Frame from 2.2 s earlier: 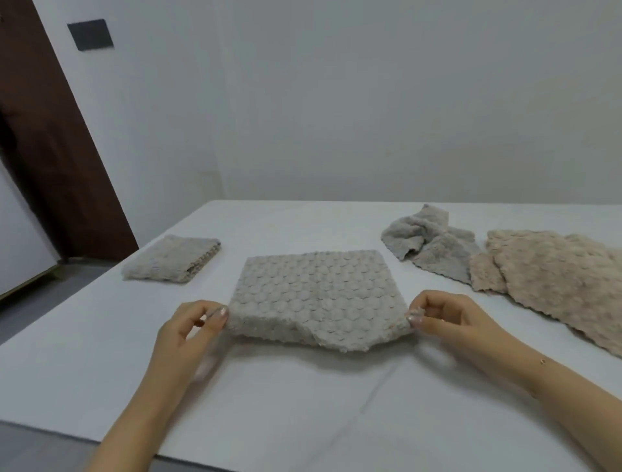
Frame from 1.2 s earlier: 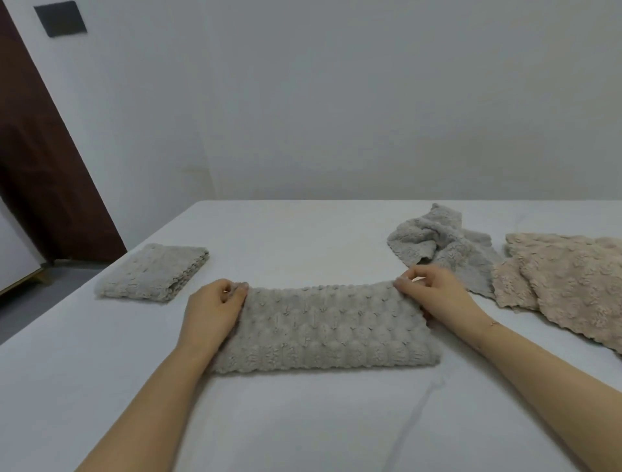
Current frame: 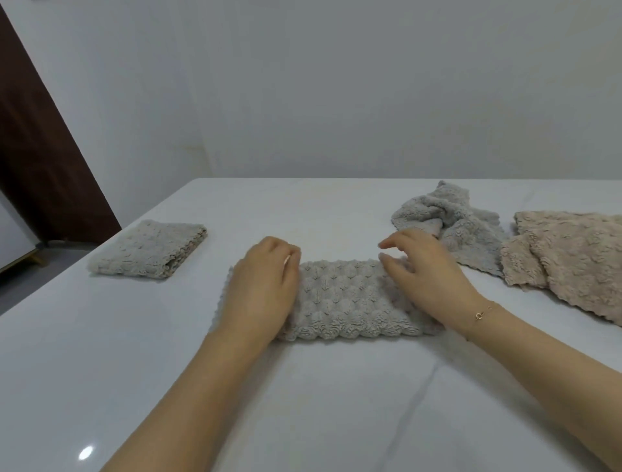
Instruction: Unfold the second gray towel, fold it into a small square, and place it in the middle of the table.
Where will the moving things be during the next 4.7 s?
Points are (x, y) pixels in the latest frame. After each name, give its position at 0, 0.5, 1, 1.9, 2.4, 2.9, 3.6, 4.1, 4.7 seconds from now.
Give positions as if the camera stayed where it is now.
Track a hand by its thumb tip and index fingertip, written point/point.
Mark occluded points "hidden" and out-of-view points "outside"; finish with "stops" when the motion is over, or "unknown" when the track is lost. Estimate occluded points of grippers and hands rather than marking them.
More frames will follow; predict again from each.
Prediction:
gray textured towel: (330, 300) (324, 302) (317, 302) (321, 302) (323, 301) (329, 305) (320, 304) (315, 300) (340, 303)
left hand: (291, 249)/(297, 246) (300, 290)/(305, 261) (200, 288)/(199, 288) (256, 284)/(250, 262) (288, 288)/(282, 261) (312, 276)/(306, 260) (407, 294)/(404, 305) (373, 297)/(393, 302) (354, 316)/(347, 315)
right hand: (382, 254)/(379, 242) (348, 297)/(354, 260) (356, 297)/(362, 259) (362, 302)/(360, 263) (363, 306)/(364, 262) (426, 267)/(409, 255) (452, 289)/(421, 264) (424, 303)/(414, 286) (423, 293)/(418, 301)

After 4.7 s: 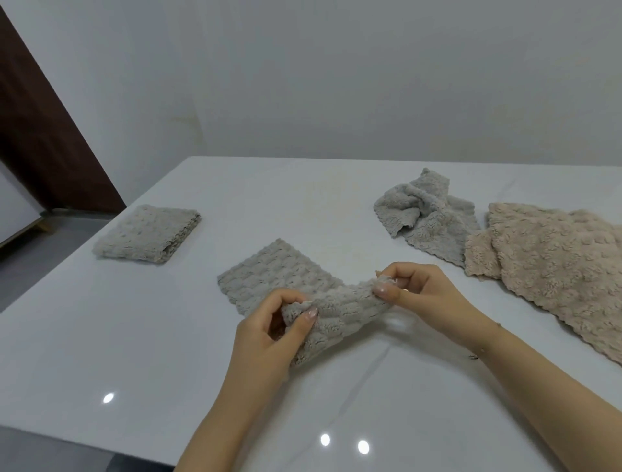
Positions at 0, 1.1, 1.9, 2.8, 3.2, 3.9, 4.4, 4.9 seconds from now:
gray textured towel: (306, 297) (305, 288) (304, 293) (308, 289) (310, 293) (295, 295) (286, 291) (297, 297)
left hand: (315, 310)/(310, 309) (263, 260)/(261, 254) (240, 268)/(244, 269) (314, 276)/(316, 251) (322, 282)/(316, 250) (253, 304)/(255, 294) (285, 322)/(277, 299) (272, 312)/(275, 309)
right hand: (377, 290)/(375, 294) (313, 246)/(315, 248) (304, 252)/(312, 261) (346, 280)/(341, 251) (343, 284)/(340, 260) (323, 262)/(310, 252) (290, 298)/(280, 264) (304, 274)/(289, 261)

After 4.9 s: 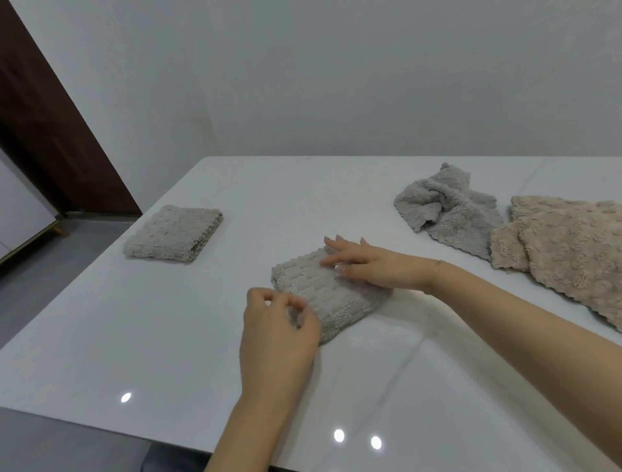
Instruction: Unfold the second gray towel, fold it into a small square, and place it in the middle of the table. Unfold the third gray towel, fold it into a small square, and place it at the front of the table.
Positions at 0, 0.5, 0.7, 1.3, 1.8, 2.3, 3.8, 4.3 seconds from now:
gray textured towel: (328, 292) (330, 281) (335, 287) (331, 294) (314, 247) (301, 193) (304, 168) (304, 168)
left hand: (307, 307)/(309, 304) (328, 294)/(310, 260) (330, 288)/(313, 262) (295, 274)/(278, 281) (285, 230)/(277, 221) (282, 178)/(272, 171) (297, 180)/(292, 160) (325, 231)/(323, 210)
right hand: (334, 269)/(317, 258) (342, 281)/(329, 254) (345, 277)/(328, 265) (341, 278)/(377, 271) (331, 228)/(342, 215) (317, 184)/(328, 172) (324, 174)/(335, 157) (385, 230)/(386, 218)

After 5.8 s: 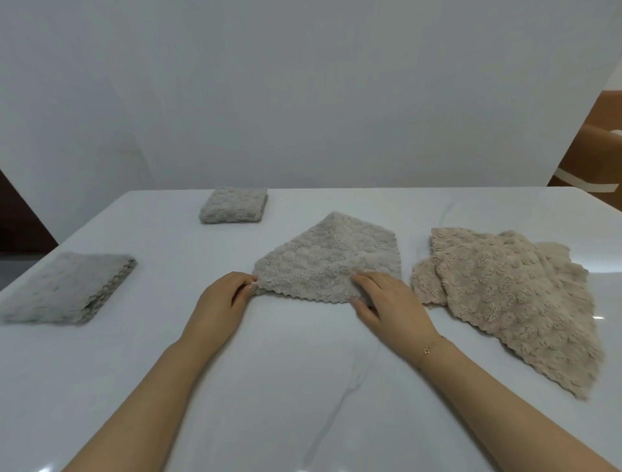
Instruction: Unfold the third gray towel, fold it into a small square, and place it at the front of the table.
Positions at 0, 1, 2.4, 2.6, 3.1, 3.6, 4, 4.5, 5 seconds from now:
gray textured towel: (330, 260) (286, 277) (271, 150) (253, 136) (262, 289) (261, 369) (267, 357) (274, 348) (275, 348)
left hand: (252, 283)/(258, 287) (196, 255)/(206, 271) (123, 31)/(135, 48) (109, 32)/(125, 47) (140, 282)/(149, 301) (128, 399)/(143, 413) (159, 319)/(164, 334) (186, 300)/(184, 314) (189, 298)/(180, 316)
right hand: (353, 299)/(354, 280) (340, 281)/(339, 271) outside/(351, 18) (350, 14)/(351, 13) (358, 269)/(355, 276) (368, 377)/(364, 384) (347, 309)/(350, 320) (343, 292)/(348, 302) (340, 291)/(345, 297)

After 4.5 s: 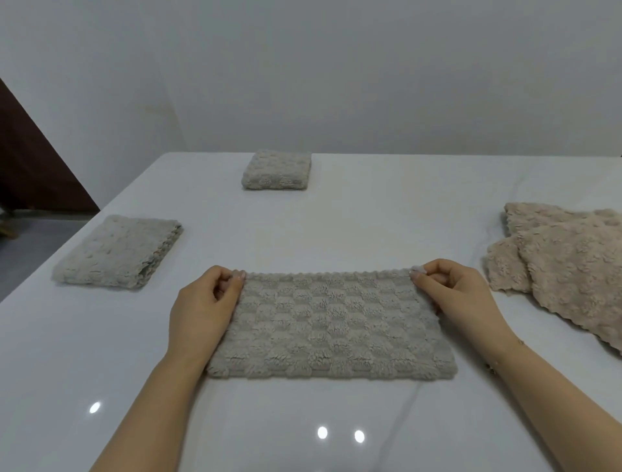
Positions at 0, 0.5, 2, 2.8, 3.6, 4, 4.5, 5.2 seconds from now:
gray textured towel: (329, 326) (330, 325) (333, 327) (343, 327) (331, 328) (332, 328) (335, 331) (315, 342)
left hand: (242, 272)/(239, 287) (243, 270)/(235, 288) (241, 329)/(246, 283) (294, 329)/(296, 279) (455, 381)/(448, 346) (451, 348)/(439, 353) (393, 332)/(395, 362) (254, 325)/(272, 330)
right hand: (411, 273)/(417, 285) (407, 271)/(413, 279) (430, 327)/(408, 272) (433, 325)/(409, 272) (459, 301)/(439, 283) (454, 309)/(435, 285) (445, 340)/(430, 325) (348, 277)/(337, 277)

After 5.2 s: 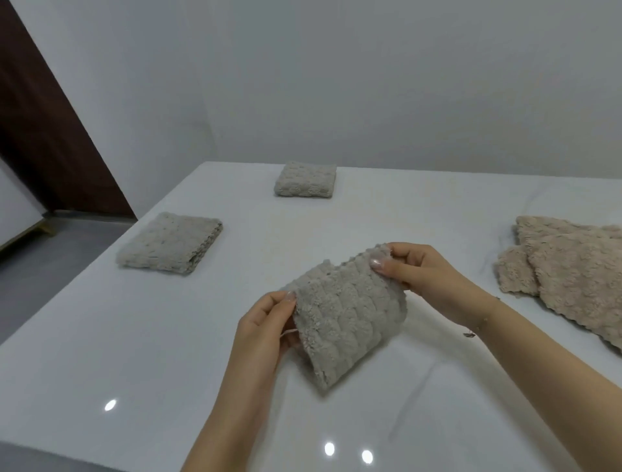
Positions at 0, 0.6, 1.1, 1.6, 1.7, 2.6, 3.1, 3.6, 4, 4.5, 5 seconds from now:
gray textured towel: (345, 317) (326, 315) (324, 314) (323, 314) (322, 314) (328, 314) (326, 313) (320, 310) (326, 318) (319, 316) (327, 320)
left hand: (295, 299)/(310, 304) (241, 289)/(258, 285) (270, 291)/(268, 288) (263, 298)/(260, 295) (261, 295)/(258, 286) (350, 297)/(344, 263) (340, 286)/(332, 255) (323, 304)/(301, 269) (282, 296)/(275, 270) (282, 313)/(277, 322) (301, 309)/(284, 296)
right hand: (374, 264)/(364, 267) (328, 267)/(332, 277) (322, 263)/(320, 270) (329, 253)/(331, 261) (347, 248)/(343, 253) (370, 297)/(370, 284) (394, 289)/(385, 276) (330, 292)/(319, 262) (346, 266)/(341, 246) (337, 303)/(359, 292) (357, 314)/(354, 280)

